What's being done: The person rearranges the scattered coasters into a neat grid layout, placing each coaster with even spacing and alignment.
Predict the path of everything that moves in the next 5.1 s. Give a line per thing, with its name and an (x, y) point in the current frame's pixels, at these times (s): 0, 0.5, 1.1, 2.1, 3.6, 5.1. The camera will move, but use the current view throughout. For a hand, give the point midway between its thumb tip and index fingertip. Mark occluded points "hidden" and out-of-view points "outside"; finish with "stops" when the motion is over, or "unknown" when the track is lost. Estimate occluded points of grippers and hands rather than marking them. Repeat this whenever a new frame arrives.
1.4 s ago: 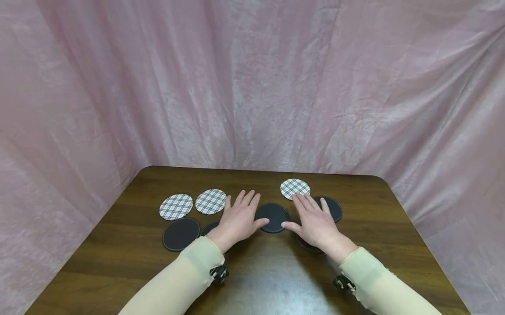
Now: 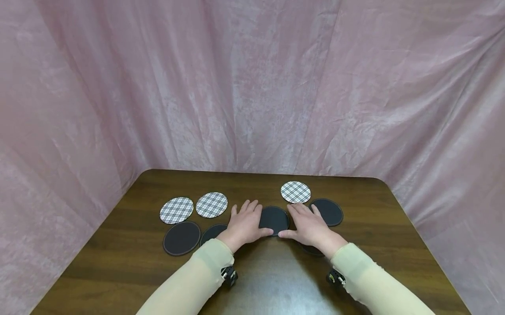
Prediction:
left hand: (265, 218) (263, 220) (262, 223) (258, 228) (259, 216) (275, 192)
right hand: (281, 219) (280, 222) (279, 224) (276, 230) (285, 217) (301, 195)

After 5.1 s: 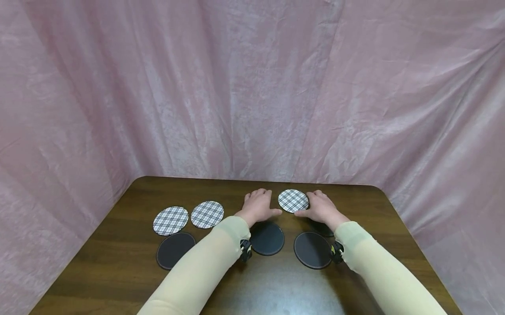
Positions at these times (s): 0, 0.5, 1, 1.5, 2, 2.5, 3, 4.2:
white plaid round coaster: (294, 201) (294, 201) (294, 201) (292, 201) (288, 203) (282, 202) (271, 204) (267, 208)
left hand: (273, 200) (277, 202) (276, 203) (276, 203) (275, 207) (270, 204) (259, 206) (256, 209)
right hand: (299, 203) (298, 206) (297, 206) (296, 205) (294, 205) (286, 203) (275, 204) (274, 208)

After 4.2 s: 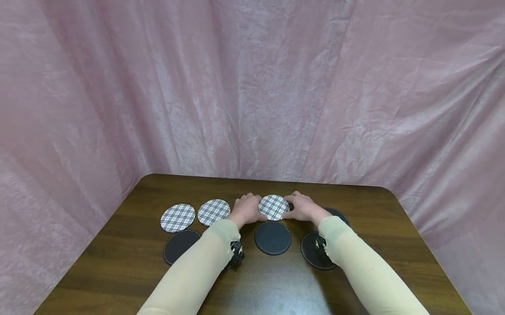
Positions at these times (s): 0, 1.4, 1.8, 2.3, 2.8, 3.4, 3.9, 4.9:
left hand: (263, 208) (261, 209) (261, 209) (261, 208) (267, 209) (282, 219) (297, 223) (312, 220)
right hand: (280, 207) (279, 207) (279, 207) (284, 203) (301, 209) (323, 221) (338, 225) (340, 225)

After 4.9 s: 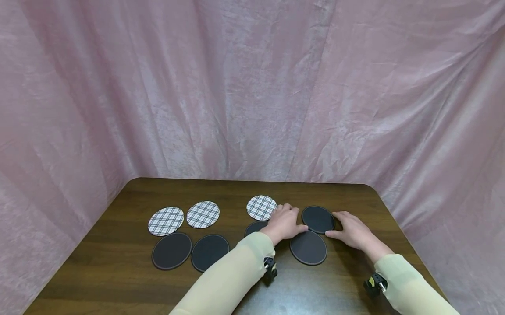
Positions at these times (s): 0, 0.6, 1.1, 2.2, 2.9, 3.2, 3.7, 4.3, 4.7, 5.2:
black round coaster: (318, 220) (318, 220) (317, 219) (311, 212) (300, 208) (299, 209) (297, 210) (293, 210) stops
left hand: (300, 219) (300, 221) (302, 221) (295, 213) (286, 210) (284, 212) (283, 213) (279, 209) stops
right hand: (326, 222) (327, 223) (325, 223) (318, 215) (307, 212) (305, 213) (304, 213) (299, 213) stops

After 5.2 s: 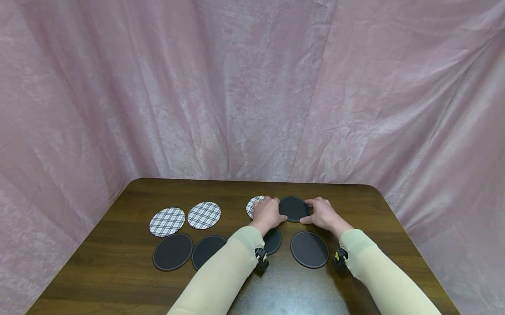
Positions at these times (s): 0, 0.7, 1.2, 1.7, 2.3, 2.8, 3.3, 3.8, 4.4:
left hand: (280, 210) (279, 209) (280, 213) (285, 229) (294, 248) (295, 251) stops
right hand: (300, 211) (304, 210) (309, 222) (315, 236) (317, 254) stops

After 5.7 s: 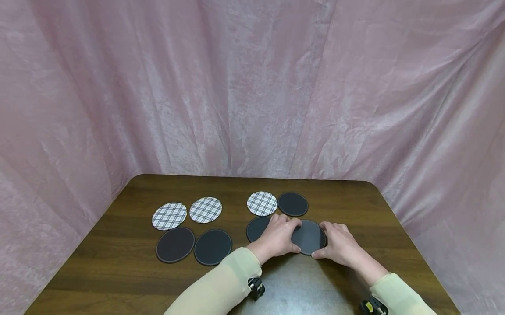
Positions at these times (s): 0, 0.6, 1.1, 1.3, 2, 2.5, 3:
left hand: (298, 238) (295, 234) (274, 230) (270, 232) (272, 232) (270, 229) (243, 225)
right hand: (313, 240) (311, 238) (309, 237) (308, 236) (307, 235) (306, 231) (287, 227)

